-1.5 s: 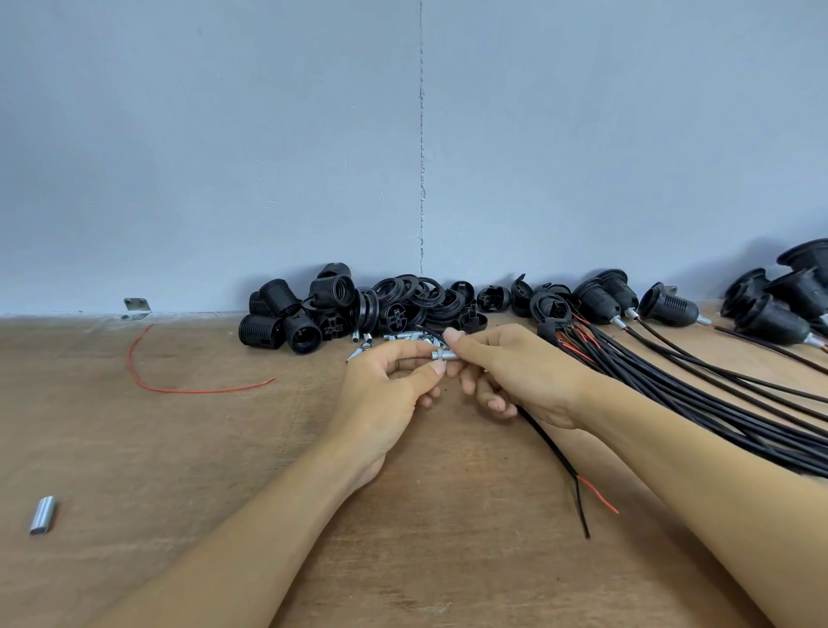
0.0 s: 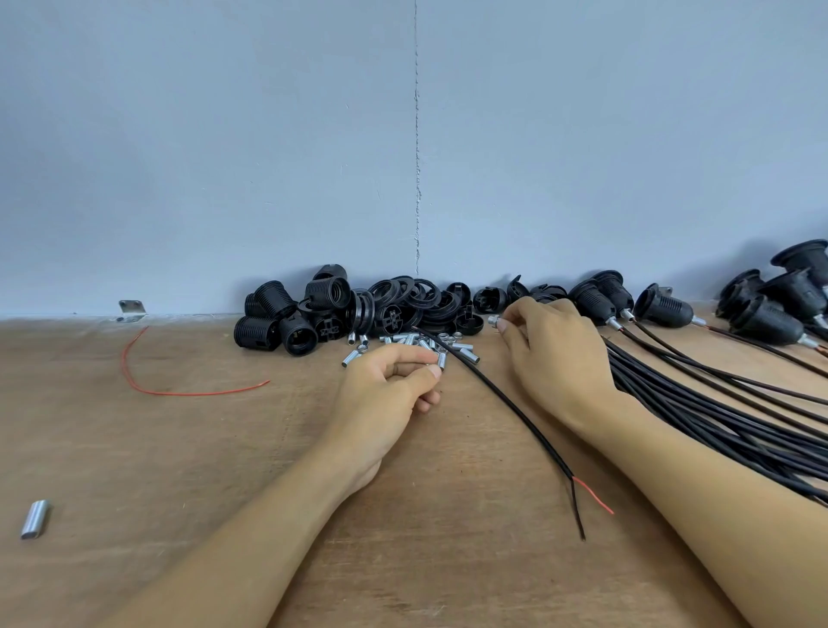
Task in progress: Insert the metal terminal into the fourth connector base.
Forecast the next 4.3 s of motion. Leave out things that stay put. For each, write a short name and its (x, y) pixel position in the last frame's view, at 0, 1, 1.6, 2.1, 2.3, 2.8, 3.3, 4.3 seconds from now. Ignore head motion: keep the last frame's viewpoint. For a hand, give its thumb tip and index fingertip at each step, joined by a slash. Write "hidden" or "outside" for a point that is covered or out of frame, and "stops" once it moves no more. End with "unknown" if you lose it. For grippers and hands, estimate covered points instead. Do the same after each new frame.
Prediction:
small threaded metal terminal: (493, 320) (479, 322) (474, 335) (477, 323) (479, 318) (479, 332) (443, 338) (438, 344)
black domed connector base: hidden (520, 334) (513, 337) (496, 338) (488, 339) (489, 341) (445, 360) (416, 348)
left hand: (432, 373)/(438, 360) (427, 374)/(440, 365) (429, 375)/(442, 364) (428, 375)/(442, 364) (430, 376)/(443, 364) (431, 377)/(444, 365) (439, 364)/(441, 346) (421, 345)/(418, 364)
right hand: (502, 318)/(507, 320) (489, 322)/(491, 325) (485, 331)/(479, 335) (488, 321)/(482, 326) (492, 314)/(487, 321) (489, 331)/(484, 334) (453, 337)/(446, 354) (440, 345)/(439, 341)

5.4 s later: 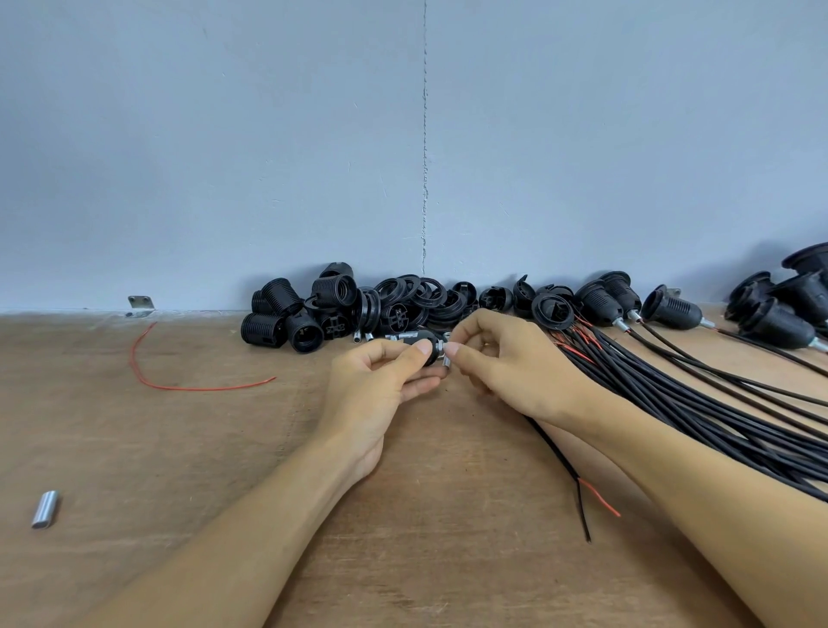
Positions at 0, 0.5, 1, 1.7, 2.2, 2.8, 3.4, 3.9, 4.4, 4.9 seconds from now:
black domed connector base: (426, 348) (427, 349) (431, 354) (433, 353) (442, 354) (442, 352) (418, 355) (422, 363) (415, 356) (417, 356)
black cable with red and black leads: (532, 421) (532, 421) (532, 421) (532, 421) (532, 421) (532, 421) (527, 414) (519, 394) (513, 260) (551, 248)
left hand: (429, 344)/(428, 357) (430, 346)/(428, 357) (431, 345)/(429, 359) (433, 344)/(430, 359) (448, 333)/(427, 355) (454, 348)/(445, 332) (439, 362)/(425, 322) (445, 375)/(435, 338) (433, 376)/(425, 332) (441, 375)/(420, 339)
right hand: (444, 334)/(456, 356) (444, 333)/(455, 357) (446, 334)/(458, 369) (445, 335)/(470, 375) (454, 318)/(478, 364) (452, 320)/(485, 361) (467, 367)/(485, 367) (477, 335)/(483, 335) (488, 291)/(480, 272) (514, 267)/(502, 286)

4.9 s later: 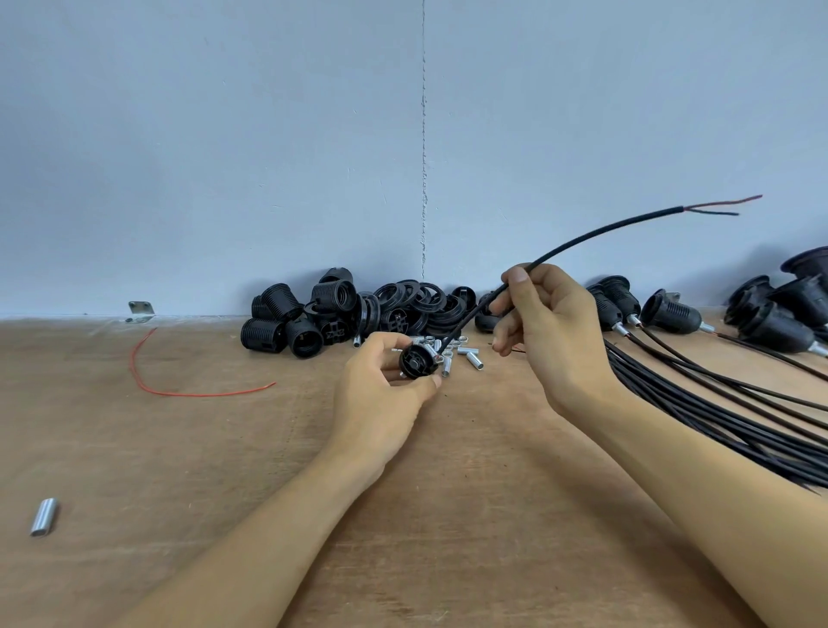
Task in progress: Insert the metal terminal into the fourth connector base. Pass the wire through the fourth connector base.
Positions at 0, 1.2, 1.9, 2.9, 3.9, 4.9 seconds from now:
small threaded metal terminal: hidden hidden (494, 381) (474, 359) (452, 353) (472, 388)
black domed connector base: (417, 361) (423, 359) (481, 359) (453, 346) (432, 349) (454, 382)
black cable with red and black leads: (550, 254) (540, 259) (442, 295) (417, 341) (524, 347) (559, 354)
left hand: (440, 381)/(419, 344) (453, 368)/(429, 340) (492, 360)/(486, 356) (459, 346)/(449, 345) (443, 359)/(433, 345) (459, 400)/(444, 369)
right hand: (513, 272)/(501, 292) (497, 283)/(484, 304) (452, 312)/(447, 344) (471, 317)/(459, 336) (574, 305)/(577, 321) (468, 351)/(465, 373)

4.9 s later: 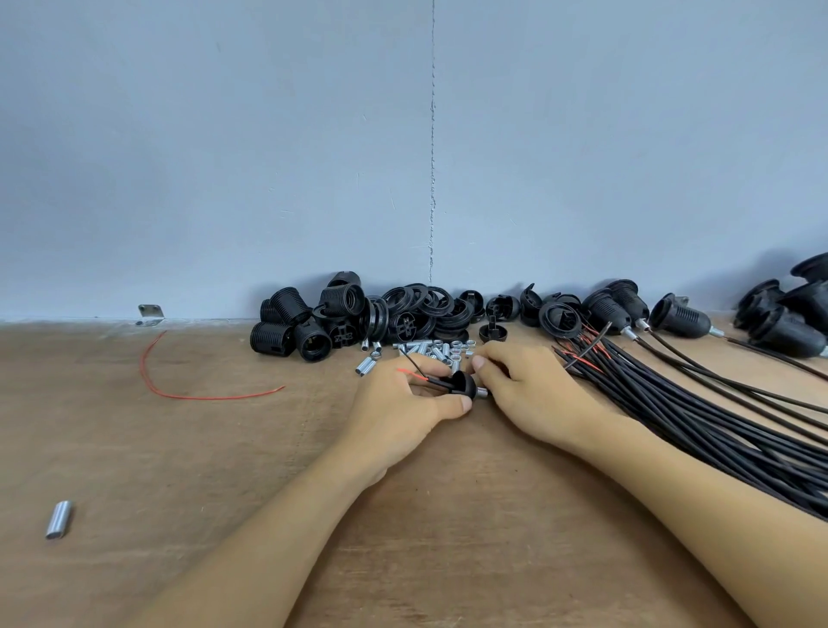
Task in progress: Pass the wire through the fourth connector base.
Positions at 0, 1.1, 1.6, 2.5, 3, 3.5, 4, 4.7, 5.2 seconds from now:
small threaded metal terminal: (481, 392) (452, 378) (441, 382) (441, 380) (454, 375) (486, 370) (503, 386) hidden hidden
black domed connector base: (463, 386) (440, 374) (428, 379) (429, 377) (441, 371) (473, 371) (486, 388) (492, 379) (496, 375)
black cable with red and black leads: (572, 360) (566, 371) (553, 376) (555, 376) (564, 370) (451, 368) (467, 388) (578, 373) (578, 373)
black threaded connector socket: (342, 300) (342, 300) (342, 300) (339, 296) (357, 313) (399, 351) (428, 370) (412, 354) (405, 365)
left hand: (469, 404)/(452, 373) (429, 351)/(393, 332) (388, 330)/(370, 300) (364, 299)/(353, 288) (382, 298)/(358, 298) (413, 327)/(392, 325) (431, 344)/(434, 346) (401, 325)/(423, 331) (412, 349)/(418, 345)
right hand: (477, 355)/(473, 377) (454, 381)/(455, 385) (444, 387)/(447, 390) (445, 385)/(448, 389) (456, 376)/(457, 378) (489, 370)/(491, 375) (502, 383)/(503, 398) (461, 384)/(443, 373) (452, 375)/(460, 389)

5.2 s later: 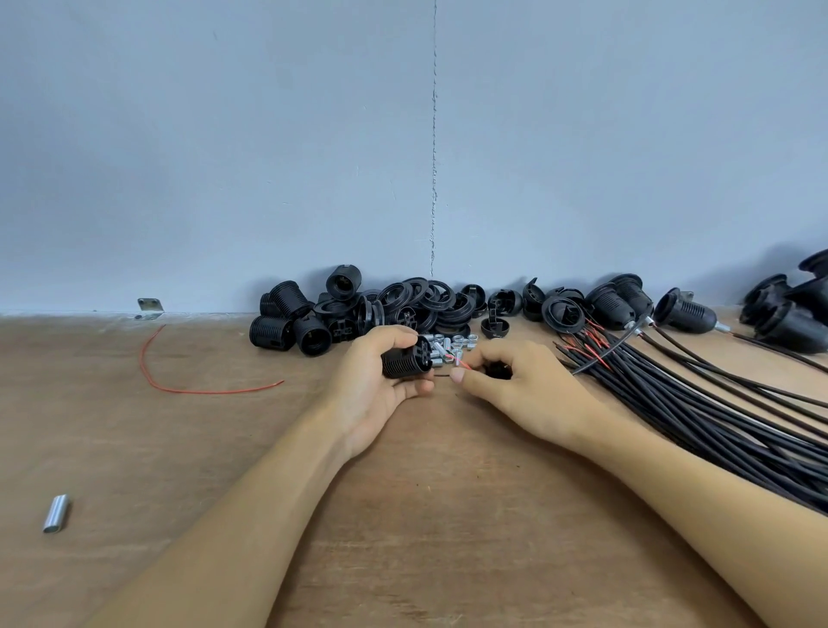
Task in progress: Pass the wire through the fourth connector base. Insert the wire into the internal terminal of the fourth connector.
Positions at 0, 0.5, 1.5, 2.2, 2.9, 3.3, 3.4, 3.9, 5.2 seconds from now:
black domed connector base: (498, 370) (496, 362) (494, 365) (498, 368) (501, 371) (501, 371) (499, 378) (500, 377) (489, 391)
black threaded connector socket: (406, 360) (407, 366) (414, 371) (431, 376) (436, 380) (436, 380) (437, 378) (438, 376) (412, 364)
left hand: (413, 344)/(420, 339) (407, 354)/(425, 354) (422, 354)/(433, 357) (438, 357)/(438, 359) (442, 358)/(443, 360) (443, 357)/(443, 360) (443, 357)/(442, 361) (444, 355)/(444, 359) (417, 348)/(431, 355)
right hand: (454, 370)/(462, 384) (450, 357)/(454, 367) (446, 357)/(453, 368) (455, 362)/(465, 377) (458, 364)/(465, 378) (457, 363)/(462, 373) (458, 361)/(461, 369) (461, 362)/(464, 376) (455, 350)/(443, 369)

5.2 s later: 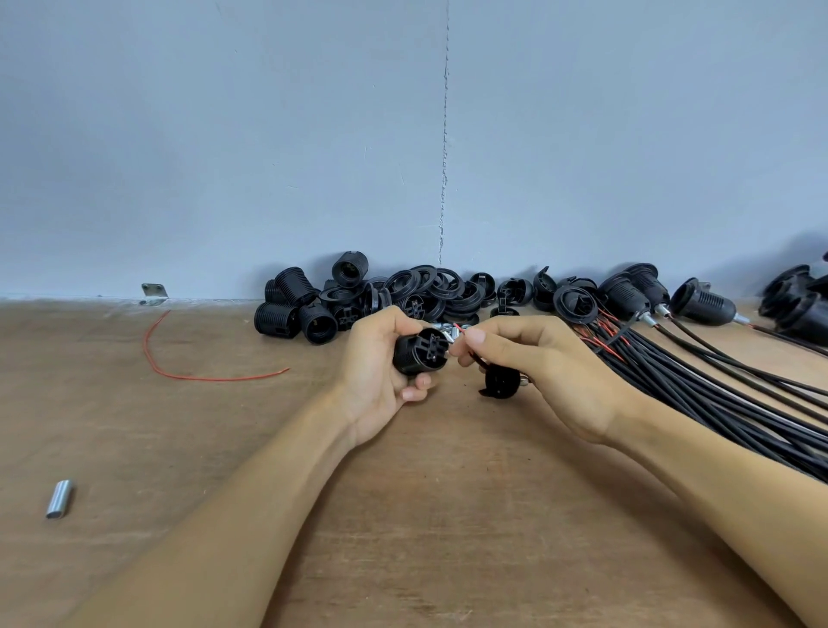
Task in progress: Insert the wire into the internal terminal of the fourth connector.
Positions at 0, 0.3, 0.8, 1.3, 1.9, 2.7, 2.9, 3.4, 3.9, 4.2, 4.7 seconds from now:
black domed connector base: (501, 381) (505, 390) (501, 394) (496, 395) (506, 366) (502, 377) (504, 380) (506, 379) (510, 375) (511, 378) (513, 368)
black threaded connector socket: (420, 352) (424, 355) (428, 356) (429, 355) (436, 357) (444, 361) (450, 365) (450, 367) (448, 363) (452, 368) (444, 359)
left hand: (426, 336)/(440, 343) (429, 340)/(440, 343) (430, 338)/(442, 344) (434, 334)/(439, 343) (442, 335)/(435, 340) (443, 334)/(443, 340) (457, 338)/(450, 342) (462, 343)/(455, 343) (453, 338)/(448, 342) (463, 343)/(455, 342) (449, 331)/(441, 336)
right hand: (465, 338)/(453, 358) (459, 355)/(470, 377) (458, 364)/(473, 380) (455, 360)/(470, 375) (463, 360)/(466, 368) (465, 372)/(470, 378) (468, 375)/(473, 382) (466, 378)/(470, 381) (466, 372)/(471, 376) (470, 377)/(476, 382) (473, 379)/(472, 336)

